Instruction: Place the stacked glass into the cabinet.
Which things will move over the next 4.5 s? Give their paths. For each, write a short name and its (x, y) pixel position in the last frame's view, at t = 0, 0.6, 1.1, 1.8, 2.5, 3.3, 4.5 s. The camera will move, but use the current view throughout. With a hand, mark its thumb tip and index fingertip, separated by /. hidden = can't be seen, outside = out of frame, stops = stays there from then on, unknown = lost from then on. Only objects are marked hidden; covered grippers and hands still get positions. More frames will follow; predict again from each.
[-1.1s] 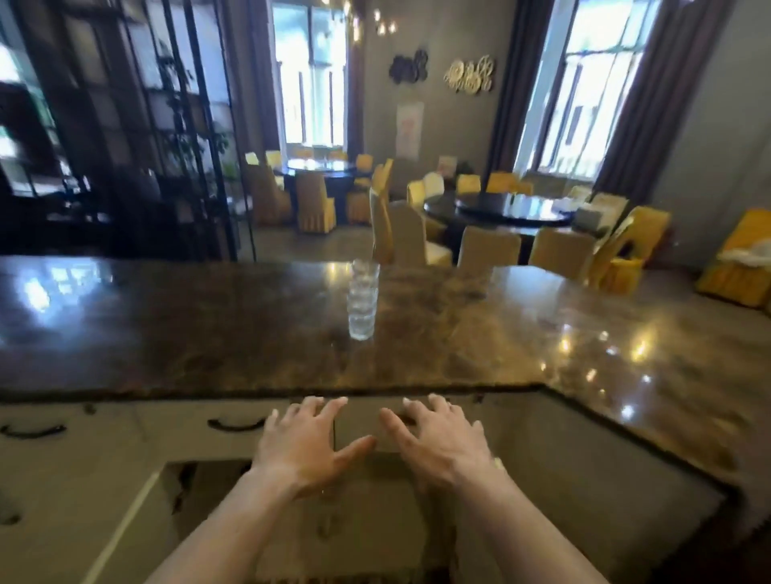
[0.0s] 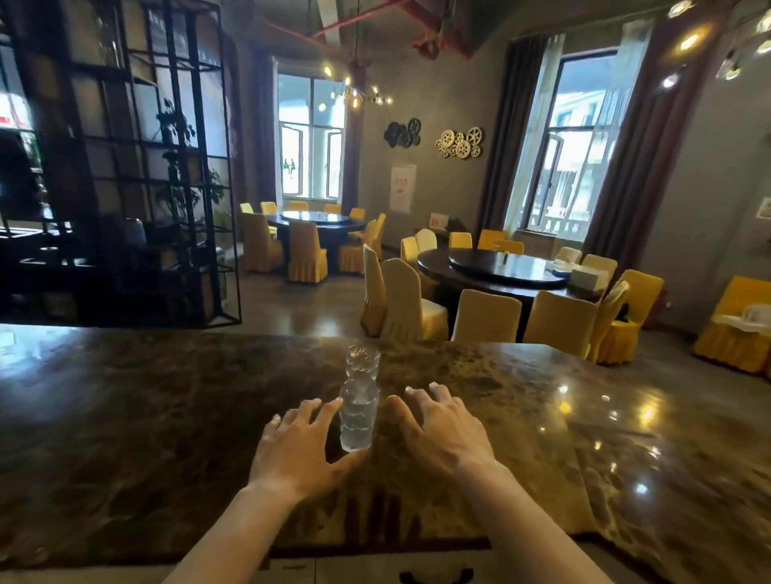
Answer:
clear textured glass: (361, 371) (361, 360) (360, 372) (421, 377) (421, 418) outside outside
clear textured glass: (357, 424) (366, 405) (361, 411) (324, 376) (321, 412) outside outside
left hand: (369, 448)/(340, 392) (376, 412)/(371, 370) (368, 412)/(374, 367) (337, 376)/(332, 340) (337, 415)/(332, 369) outside outside
right hand: (391, 394)/(409, 382) (358, 364)/(365, 334) (355, 373)/(347, 345) (410, 378)/(405, 347) (412, 420)/(405, 377) outside outside

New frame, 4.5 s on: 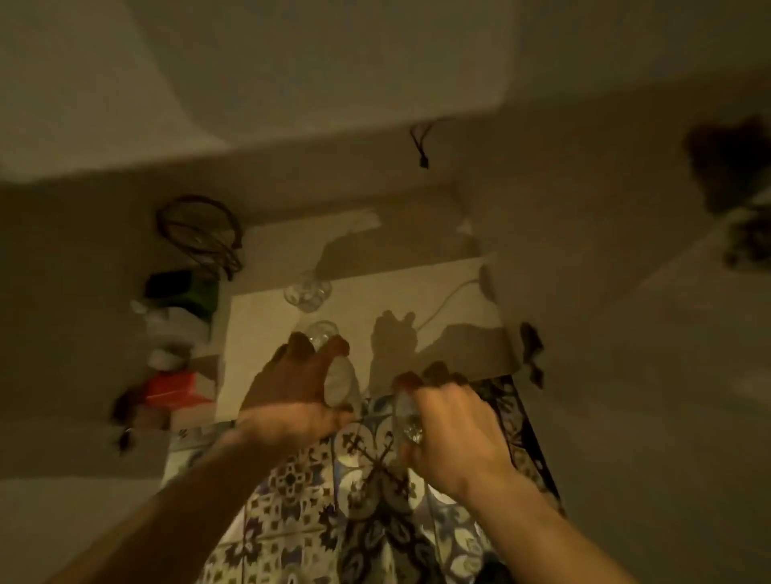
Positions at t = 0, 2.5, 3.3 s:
clear textured glass: (411, 415) (337, 346) (334, 348)
clear textured glass: (340, 384) (342, 281) (336, 292)
left hand: (356, 412)/(348, 350) (357, 281)/(344, 244) (321, 316)/(304, 290)
right hand: (398, 439)/(401, 396) (339, 339)/(339, 308) (355, 309)/(373, 289)

